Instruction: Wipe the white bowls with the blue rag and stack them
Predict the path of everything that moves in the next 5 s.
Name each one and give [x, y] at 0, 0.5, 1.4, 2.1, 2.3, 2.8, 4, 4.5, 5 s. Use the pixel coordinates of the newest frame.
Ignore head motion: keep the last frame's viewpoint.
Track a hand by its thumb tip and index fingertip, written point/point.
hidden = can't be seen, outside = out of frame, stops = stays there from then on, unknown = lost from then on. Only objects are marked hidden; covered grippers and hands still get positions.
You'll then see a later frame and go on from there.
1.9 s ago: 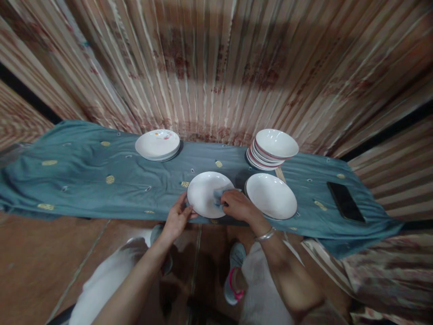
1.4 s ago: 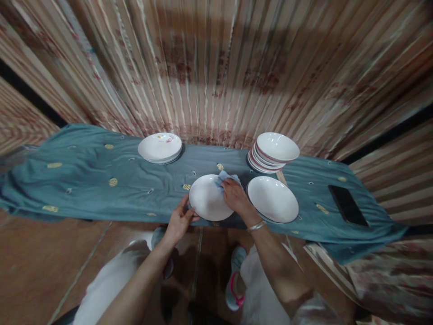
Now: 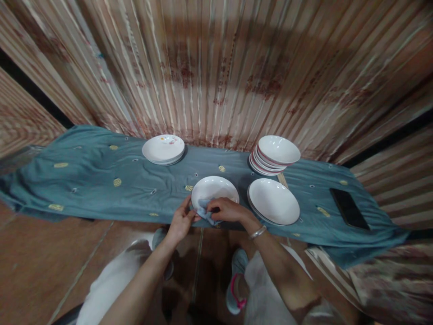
blue rag: [205, 209] [222, 198] [212, 178] [195, 202] [199, 209] [220, 202] [202, 193] [209, 205] [220, 203]
right hand: [212, 218]/[208, 219] [228, 206]/[225, 208] [210, 189]/[206, 182] [200, 207]/[193, 203] [203, 214]/[199, 211] [225, 211]/[221, 210] [211, 202]/[200, 198] [216, 211]/[210, 214] [226, 207]/[221, 209]

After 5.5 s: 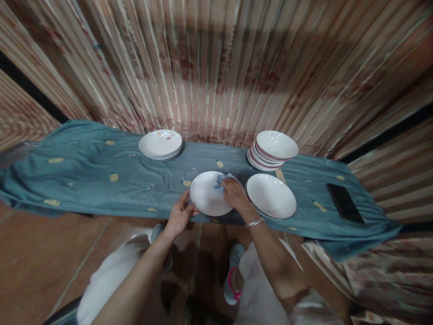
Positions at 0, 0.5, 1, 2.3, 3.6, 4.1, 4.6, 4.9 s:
blue rag: [223, 181] [210, 175] [193, 194] hidden [329, 204] [291, 202] [213, 202] [195, 182]
white shallow bowl with dark rim: [212, 193] [213, 193] [214, 193] [240, 188] [273, 193] [268, 194] stops
left hand: [199, 202]/[193, 186] [199, 202]/[195, 187] [199, 204]/[196, 189] [218, 197]/[211, 187] [252, 193]/[254, 183] [248, 196]/[242, 182] unknown
right hand: [225, 189]/[220, 188] [212, 184]/[205, 176] [197, 198]/[191, 194] unknown

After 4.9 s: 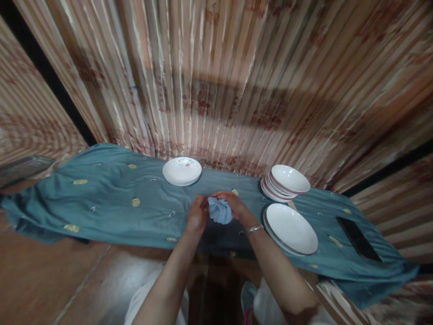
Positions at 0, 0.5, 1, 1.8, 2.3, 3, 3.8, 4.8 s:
blue rag: [219, 210] [200, 191] [200, 189] [258, 239] [245, 237] [234, 209] [213, 203] [230, 231]
white shallow bowl with flower pattern: [182, 170] [182, 171] [185, 170] [221, 213] [225, 220] stops
left hand: [202, 197]/[203, 196] [187, 193]/[188, 191] [182, 193]/[184, 190] [199, 204]/[203, 204] [208, 206]/[210, 203] stops
right hand: [216, 198]/[213, 198] [194, 177]/[196, 183] [198, 177]/[199, 180] [245, 212]/[246, 224] [233, 229]/[228, 218] [236, 216]/[229, 212] [215, 211]/[209, 199] [234, 235]/[229, 234]

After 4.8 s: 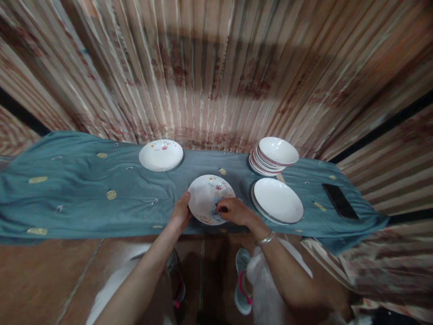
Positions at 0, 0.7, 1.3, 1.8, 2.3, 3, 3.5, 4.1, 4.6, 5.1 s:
blue rag: [218, 211] [210, 183] [202, 202] [224, 197] [225, 183] [202, 179] [195, 183] [203, 209] [230, 194] [226, 185]
right hand: [221, 215]/[216, 215] [210, 195]/[203, 188] [207, 216]/[199, 216] [225, 208]/[218, 209] [220, 190]/[215, 179] [200, 189]/[193, 179] [195, 194]/[185, 189] [209, 221]/[203, 223] [230, 210]/[223, 211] [223, 193]/[216, 191]

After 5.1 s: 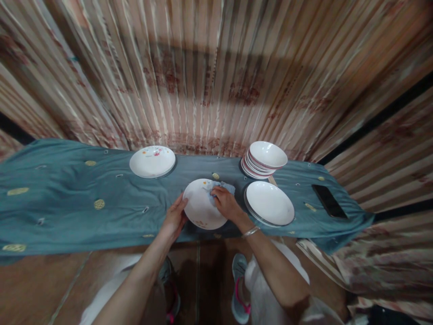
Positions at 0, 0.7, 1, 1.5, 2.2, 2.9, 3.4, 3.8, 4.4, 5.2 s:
blue rag: [219, 190] [201, 191] [197, 200] [213, 209] [194, 200] [211, 183] [224, 200] [212, 218] [188, 212] [194, 186]
right hand: [216, 198]/[209, 197] [200, 200]/[191, 195] [198, 214]/[187, 213] [218, 217]/[207, 208] [196, 220]/[183, 209] [208, 200]/[201, 189] [225, 214]/[216, 212] [218, 228]/[208, 224] [191, 223]/[184, 209] [197, 190]/[190, 185]

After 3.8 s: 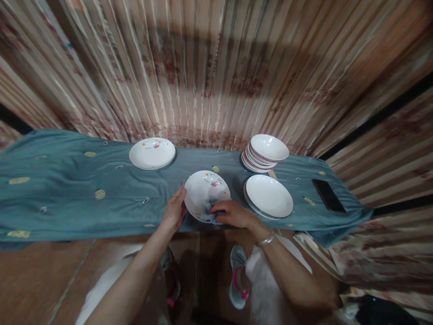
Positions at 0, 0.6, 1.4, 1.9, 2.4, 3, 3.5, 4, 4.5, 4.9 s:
blue rag: [211, 209] [187, 203] [193, 178] [211, 178] [223, 186] [215, 210] [194, 204] [191, 187] [213, 180] [219, 193]
right hand: [217, 219]/[207, 215] [190, 214]/[183, 200] [196, 182]/[189, 177] [213, 179]/[209, 176] [226, 189]/[224, 187] [219, 214]/[216, 217] [197, 208]/[191, 206] [196, 191]/[190, 187] [212, 186]/[207, 182] [223, 201]/[217, 197]

